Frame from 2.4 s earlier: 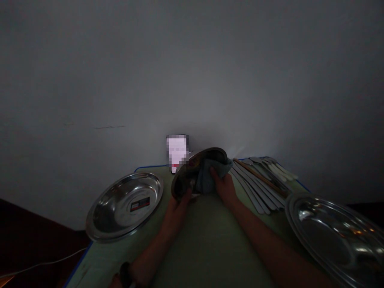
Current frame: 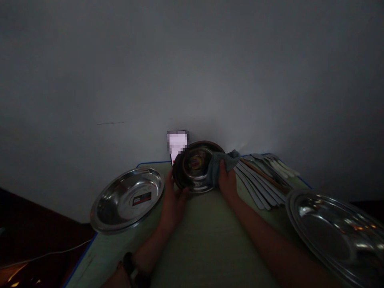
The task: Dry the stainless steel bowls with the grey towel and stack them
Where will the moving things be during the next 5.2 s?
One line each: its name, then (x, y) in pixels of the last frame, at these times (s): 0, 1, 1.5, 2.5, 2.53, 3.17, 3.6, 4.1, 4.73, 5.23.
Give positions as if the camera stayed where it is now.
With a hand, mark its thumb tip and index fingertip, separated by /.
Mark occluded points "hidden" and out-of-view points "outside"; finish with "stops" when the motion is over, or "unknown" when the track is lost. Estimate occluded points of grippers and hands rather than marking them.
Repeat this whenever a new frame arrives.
small stainless steel bowl with yellow sticker: (199, 166) (193, 163) (201, 165) (199, 167) (198, 167) (206, 155) (210, 186) (195, 200) (194, 203) (196, 135)
grey towel: (221, 164) (212, 166) (213, 168) (213, 169) (213, 169) (235, 139) (213, 156) (205, 145) (215, 153) (231, 140)
left hand: (190, 186)/(175, 169) (186, 186)/(169, 170) (192, 189)/(178, 172) (189, 188)/(177, 170) (189, 188)/(177, 170) (191, 174)/(179, 149) (196, 180)/(201, 173) (192, 155)/(203, 156) (202, 174)/(208, 173) (167, 122)/(160, 107)
right hand: (222, 160)/(217, 161) (218, 160)/(219, 177) (213, 163)/(213, 170) (213, 164)/(213, 168) (213, 164)/(213, 168) (230, 142)/(232, 137) (232, 159)/(214, 152) (209, 154)/(203, 135) (208, 158)/(213, 157) (232, 131)/(223, 132)

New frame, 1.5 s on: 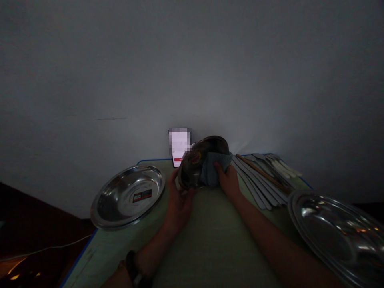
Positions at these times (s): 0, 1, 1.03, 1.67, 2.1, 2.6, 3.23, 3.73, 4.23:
small stainless steel bowl with yellow sticker: (203, 163) (200, 165) (200, 165) (210, 153) (214, 184) (199, 198) (198, 202) (200, 132) (203, 125)
grey towel: (215, 166) (214, 168) (214, 168) (239, 138) (218, 153) (210, 142) (220, 151) (235, 138) (218, 152)
left hand: (194, 187)/(180, 169) (191, 186)/(178, 168) (191, 186)/(178, 168) (194, 172)/(182, 146) (199, 178)/(204, 171) (197, 152)/(208, 153) (207, 171)/(213, 171) (172, 117)/(164, 101) (187, 137)/(168, 116)
right hand: (215, 162)/(215, 168) (215, 162)/(215, 167) (215, 162)/(215, 167) (234, 140)/(236, 135) (237, 157)/(219, 149) (214, 152)/(208, 132) (212, 155)/(217, 155) (237, 129)/(227, 131) (219, 143)/(216, 139)

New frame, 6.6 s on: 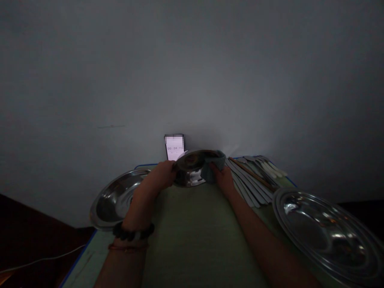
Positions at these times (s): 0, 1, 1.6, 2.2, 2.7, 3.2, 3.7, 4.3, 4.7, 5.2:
grey towel: (213, 166) (202, 155) (199, 157) (215, 156) (217, 157) (198, 160) (209, 154) (216, 154) (206, 155) (212, 168)
left hand: (179, 168)/(180, 175) (184, 170)/(187, 169) (183, 168)/(186, 163) (179, 165)/(186, 163) (181, 165)/(185, 161) (184, 166)/(186, 164) (179, 164)/(182, 165) (181, 165)/(185, 162) (179, 168)/(190, 154) (177, 166)/(188, 154)
right hand: (211, 163)/(208, 166) (214, 159)/(196, 152) (210, 161)/(194, 153) (213, 160)/(210, 154) (214, 159)/(212, 159) (211, 163)/(194, 154) (209, 160)/(205, 156) (211, 158)/(216, 146) (203, 158)/(200, 152) (210, 161)/(207, 158)

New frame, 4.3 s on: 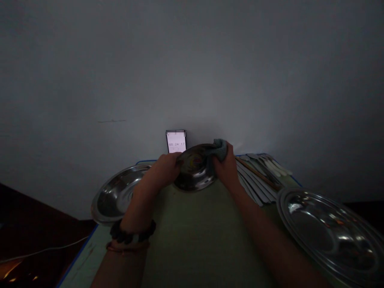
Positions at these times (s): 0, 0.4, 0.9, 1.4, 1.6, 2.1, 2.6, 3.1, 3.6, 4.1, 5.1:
grey towel: (218, 150) (208, 152) (213, 165) (210, 170) (211, 170) (212, 167) (211, 170) (211, 170) (207, 153) (209, 152) (216, 164)
left hand: (182, 161)/(186, 159) (179, 164)/(191, 151) (178, 162)/(189, 150) (176, 164)/(188, 153) (177, 164)/(188, 152) (180, 162)/(191, 150) (179, 163)/(190, 151) (181, 162)/(191, 149) (194, 157)/(189, 146) (185, 160)/(189, 162) (192, 162)/(193, 146)
right hand: (212, 155)/(218, 143) (205, 155)/(201, 148) (211, 158)/(209, 155) (208, 163)/(209, 162) (208, 164)/(209, 163) (214, 160)/(211, 166) (209, 163)/(210, 162) (210, 162)/(210, 163) (208, 157)/(203, 151) (209, 156)/(200, 148) (217, 156)/(214, 157)

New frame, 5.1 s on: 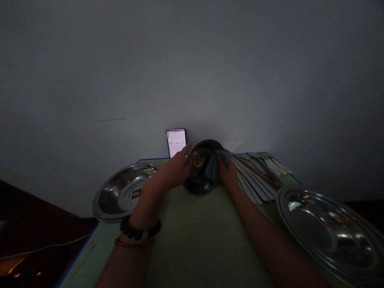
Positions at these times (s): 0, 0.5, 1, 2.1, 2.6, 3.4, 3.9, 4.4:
small stainless steel bowl with yellow sticker: (203, 166) (198, 147) (209, 138) (195, 163) (199, 167) (208, 169) (205, 169) (200, 165)
grey towel: (217, 162) (224, 143) hidden (214, 148) (218, 152) (218, 145) (211, 152) (218, 153)
left hand: (192, 161)/(193, 145) (183, 138)/(186, 132) (191, 144)/(184, 127) (197, 181)/(193, 175) (198, 186)/(197, 182) (194, 179)/(194, 172) (196, 179)/(194, 171) unknown
right hand: (217, 155)/(215, 156) (224, 135)/(221, 136) unknown

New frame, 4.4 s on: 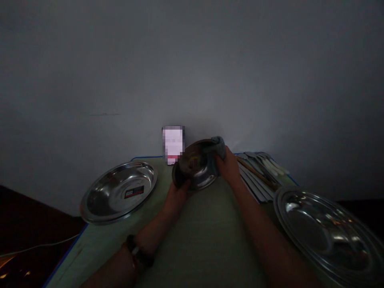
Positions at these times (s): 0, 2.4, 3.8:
grey towel: (216, 152) (186, 164) (191, 173)
right hand: (214, 152)/(213, 148) (182, 160)/(184, 151) (194, 156)/(194, 154)

